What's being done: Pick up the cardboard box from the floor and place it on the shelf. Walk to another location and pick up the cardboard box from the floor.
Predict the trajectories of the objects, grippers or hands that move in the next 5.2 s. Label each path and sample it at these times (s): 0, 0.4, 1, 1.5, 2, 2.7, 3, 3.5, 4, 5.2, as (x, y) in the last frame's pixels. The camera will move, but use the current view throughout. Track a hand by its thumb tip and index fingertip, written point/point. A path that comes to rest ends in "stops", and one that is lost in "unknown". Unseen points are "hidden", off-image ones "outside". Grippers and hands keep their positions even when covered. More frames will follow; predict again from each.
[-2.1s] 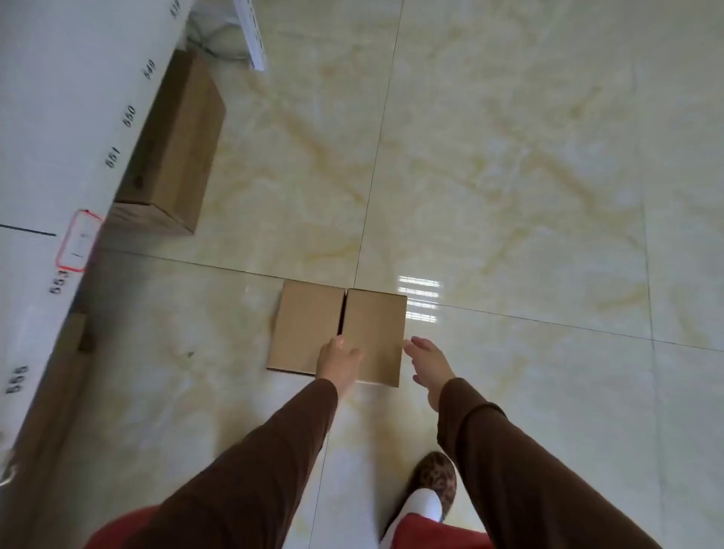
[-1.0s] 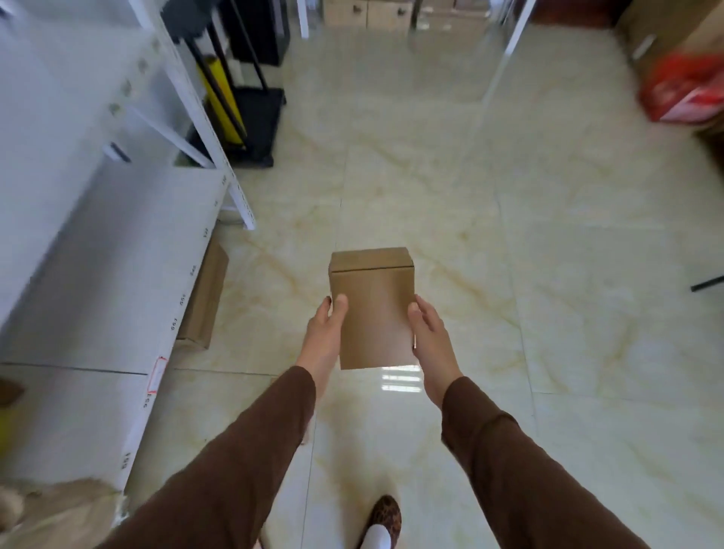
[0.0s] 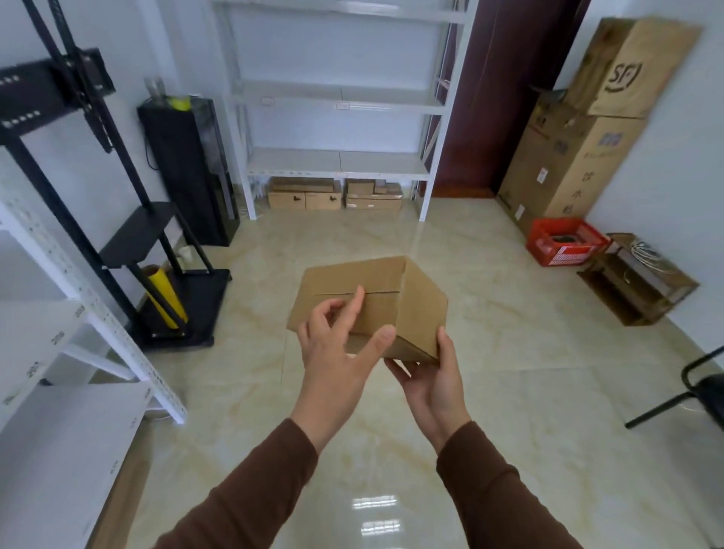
small cardboard box with white shipping label: (371, 308) (395, 225) (334, 146) (311, 104) (281, 50) outside outside outside outside hidden
left hand: (388, 325)/(359, 283) (366, 210)/(370, 221) (319, 163)/(321, 166) (299, 115)/(295, 110) (273, 59)/(266, 55) outside outside outside outside (222, 78)/(216, 82)
right hand: (435, 329)/(412, 320) (425, 236)/(420, 222) (357, 151)/(357, 152) (325, 113)/(327, 109) (295, 61)/(298, 56) outside outside outside outside (220, 77)/(211, 79)

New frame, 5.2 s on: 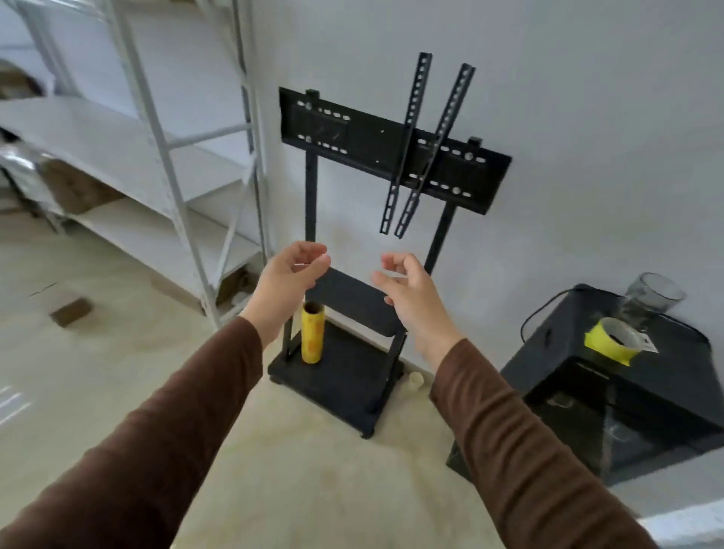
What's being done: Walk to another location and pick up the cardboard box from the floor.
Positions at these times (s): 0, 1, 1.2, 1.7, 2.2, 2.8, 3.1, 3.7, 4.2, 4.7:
left hand: (327, 259)/(328, 253) outside outside outside outside outside outside outside outside (19, 246)/(31, 252)
right hand: (374, 272)/(379, 260) outside/(8, 218) outside outside outside outside outside outside outside outside

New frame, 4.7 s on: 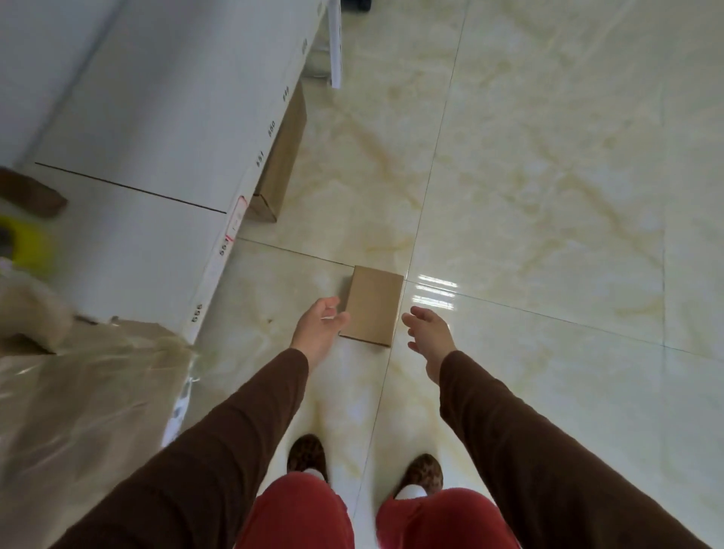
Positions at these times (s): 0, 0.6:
right hand: (404, 319)/(410, 311) (389, 324)/(385, 319)

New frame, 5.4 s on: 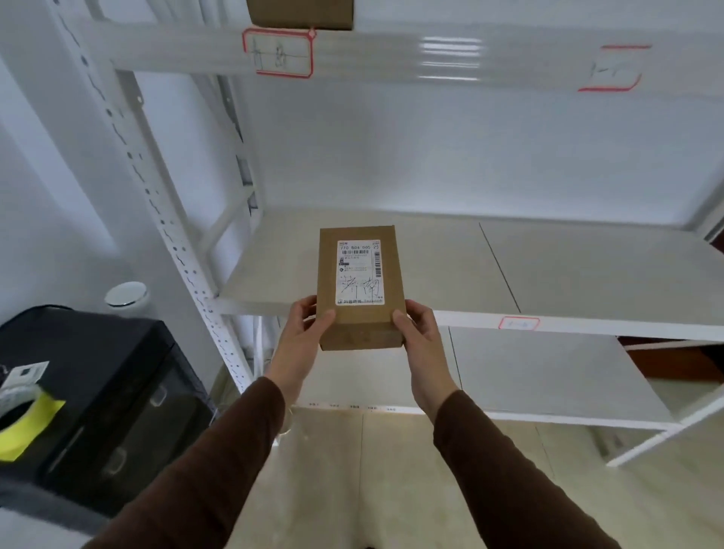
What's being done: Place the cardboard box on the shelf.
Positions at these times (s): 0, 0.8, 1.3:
small cardboard box with white shipping label: (360, 286) (327, 230) (327, 236)
left hand: (331, 309)/(324, 297) (303, 239)/(301, 237) (304, 241)/(301, 241)
right hand: (394, 311)/(398, 302) (353, 243)/(352, 243) (352, 244)/(351, 245)

